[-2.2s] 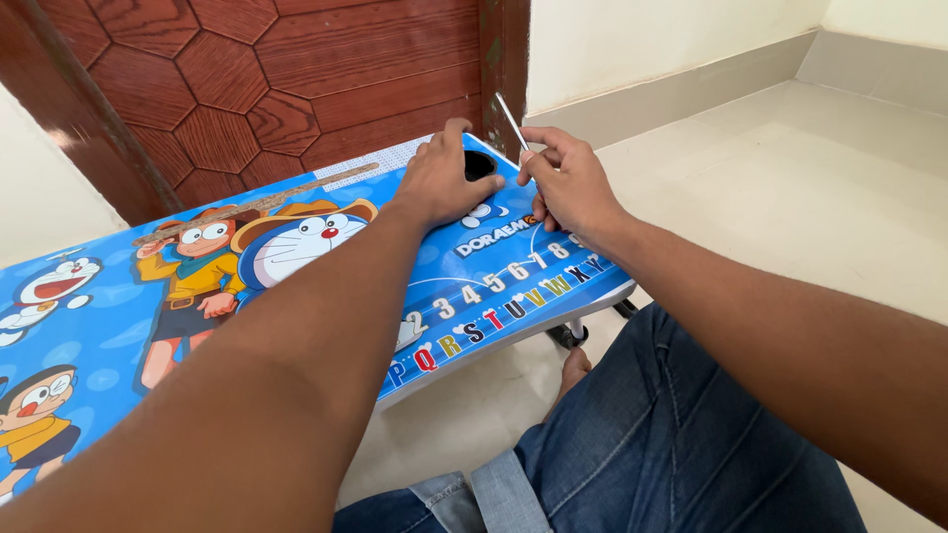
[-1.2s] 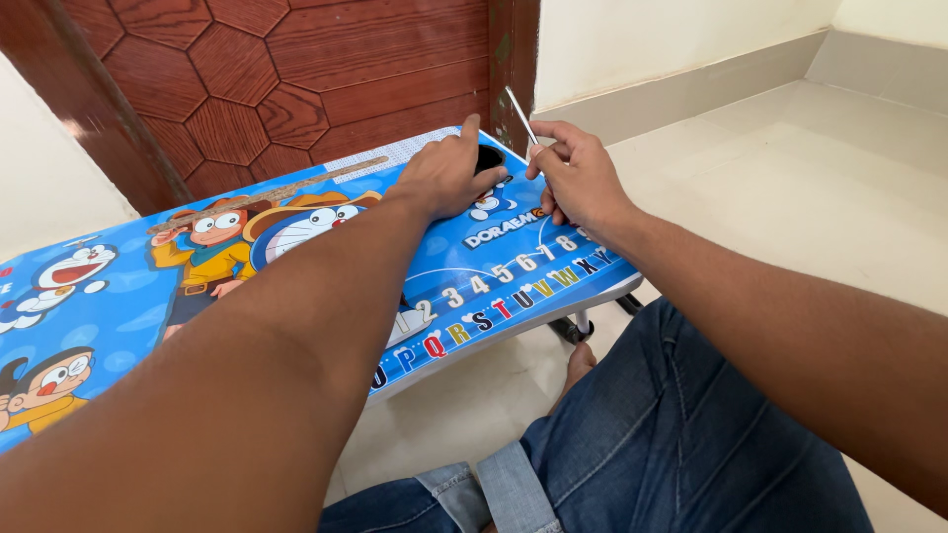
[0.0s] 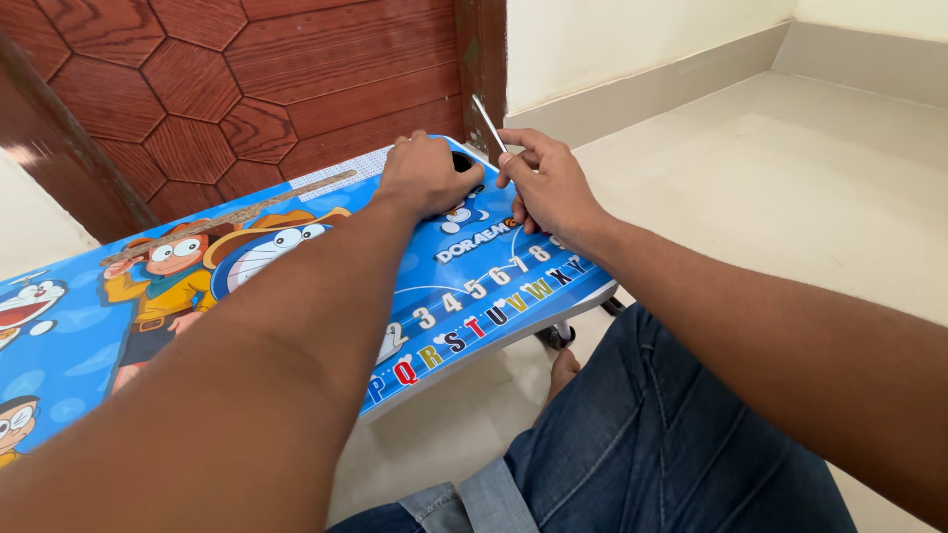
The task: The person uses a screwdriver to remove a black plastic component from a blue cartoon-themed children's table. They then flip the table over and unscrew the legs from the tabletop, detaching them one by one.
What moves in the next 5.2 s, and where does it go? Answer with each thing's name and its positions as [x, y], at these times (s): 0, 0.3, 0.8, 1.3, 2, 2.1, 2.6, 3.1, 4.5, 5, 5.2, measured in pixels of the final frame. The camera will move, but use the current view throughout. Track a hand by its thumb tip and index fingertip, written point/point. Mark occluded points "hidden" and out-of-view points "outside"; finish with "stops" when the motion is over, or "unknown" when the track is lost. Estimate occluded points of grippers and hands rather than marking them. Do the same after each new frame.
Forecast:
blue cartoon folding table: [267, 306] [267, 306] [267, 306] [267, 306] [267, 306] [267, 306] [267, 306] [267, 306] [267, 306] [267, 306] [298, 336]
red-handled screwdriver: [502, 148] [504, 146] [503, 145] [502, 141] [469, 149] [466, 148] [553, 124] [587, 213] [655, 265] [600, 217] [554, 189]
black plastic cup holder: [461, 161] [461, 160] [460, 155] [440, 138] [418, 160] [419, 164] [511, 147] hidden [638, 285] [608, 320] [608, 320]
left hand: [479, 173]/[441, 171] [479, 171]/[433, 152] [484, 165]/[439, 154] [463, 128]/[435, 129] [380, 119]/[426, 146] [387, 125]/[431, 151] [421, 159]/[433, 158] [386, 135]/[417, 159] [407, 142]/[429, 164] [235, 269]/[218, 248] [75, 313]/outside
right hand: [504, 158]/[497, 135] [504, 157]/[496, 135] [502, 157]/[494, 133] [501, 150]/[496, 129] [442, 211]/[452, 129] [439, 214]/[447, 117] [511, 164]/[538, 118] [577, 240]/[599, 231] [635, 289]/[656, 285] [592, 218]/[590, 228] [544, 191]/[543, 204]

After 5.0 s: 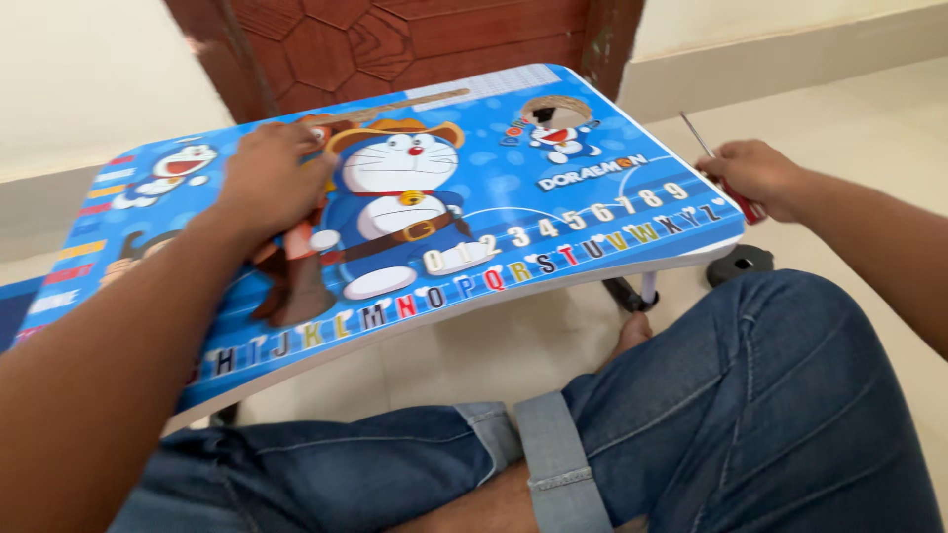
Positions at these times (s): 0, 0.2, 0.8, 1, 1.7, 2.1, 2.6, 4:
blue cartoon folding table: [378, 212] [388, 222] [354, 203] [305, 152] [333, 198] [328, 198] [324, 200] [388, 268]
red-handled screwdriver: [714, 163] [666, 122] [634, 79] [628, 64] [628, 70] [609, 55] [606, 65] [633, 239]
left hand: [331, 160]/[318, 138] [199, 181]/[126, 179] [60, 151]/[100, 170] outside/[48, 134] outside/[20, 117] [4, 97]/[42, 127] [7, 97]/[38, 110] [105, 289]/[196, 314]
right hand: [704, 162]/[698, 175] [654, 124]/[649, 139] [617, 73]/[625, 99] [618, 45]/[611, 68] [631, 27]/[612, 36] [595, 19]/[592, 32] outside/[594, 15] [609, 223]/[611, 232]

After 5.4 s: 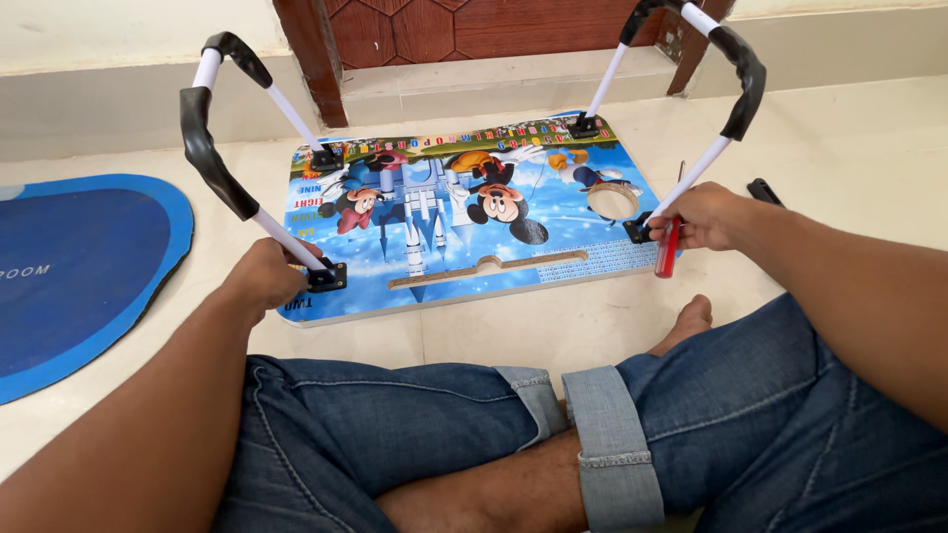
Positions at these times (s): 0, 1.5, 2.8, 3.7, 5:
blue cartoon folding table: [474, 210] [568, 174] stops
red-handled screwdriver: [674, 225] [518, 274] [461, 298] stops
left hand: [303, 284]/[314, 257] [451, 245]/[438, 223] [460, 272]/[453, 283] [455, 278]/[453, 286] [460, 289]/[461, 299]
right hand: [663, 210]/[658, 213] [514, 270]/[506, 247] [458, 298]/[454, 283] [455, 299]/[455, 281] [464, 296]/[465, 285]

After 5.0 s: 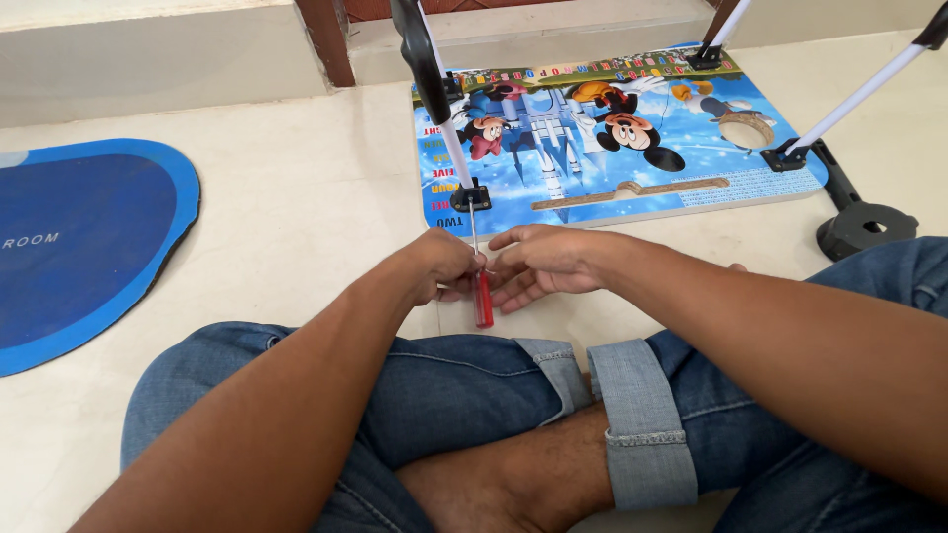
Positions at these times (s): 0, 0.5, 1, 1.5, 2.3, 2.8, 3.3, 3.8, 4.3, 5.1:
right hand: [490, 266]/[490, 254] [479, 274]/[479, 257] [480, 273]/[473, 260] [474, 278]/[478, 258] [475, 266]/[472, 257] [473, 269]/[475, 257] [470, 271]/[474, 254] [472, 271]/[476, 257] [479, 272]/[477, 253] [480, 276]/[485, 248]

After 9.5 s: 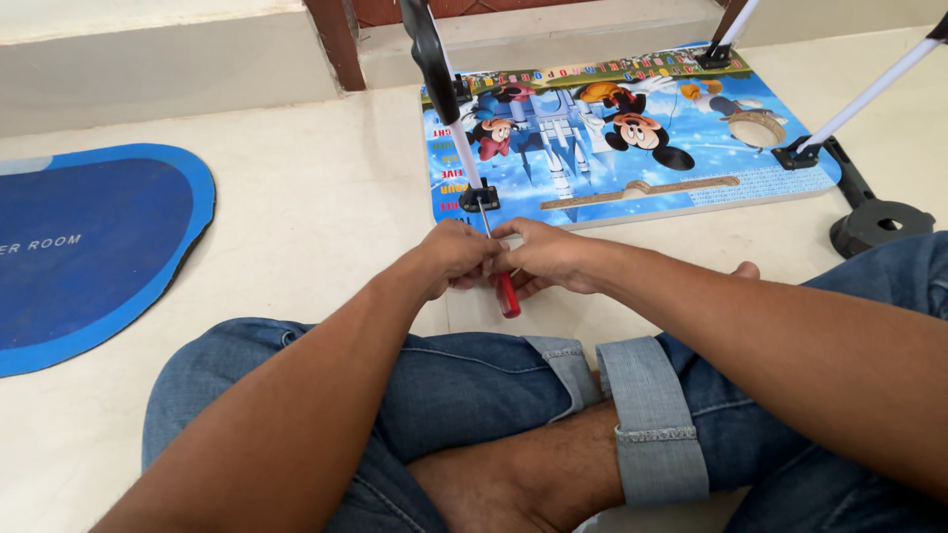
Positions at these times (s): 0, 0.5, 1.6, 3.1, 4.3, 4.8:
left hand: [505, 245]/[497, 259] [498, 244]/[493, 257] [485, 185]/[483, 178] [488, 186]/[491, 179] [487, 184]/[492, 181] [490, 185]/[477, 190]
right hand: [488, 268]/[491, 242] [493, 266]/[492, 248] [494, 274]/[498, 254] [495, 282]/[505, 274] [497, 279]/[499, 284] [499, 273]/[497, 279]

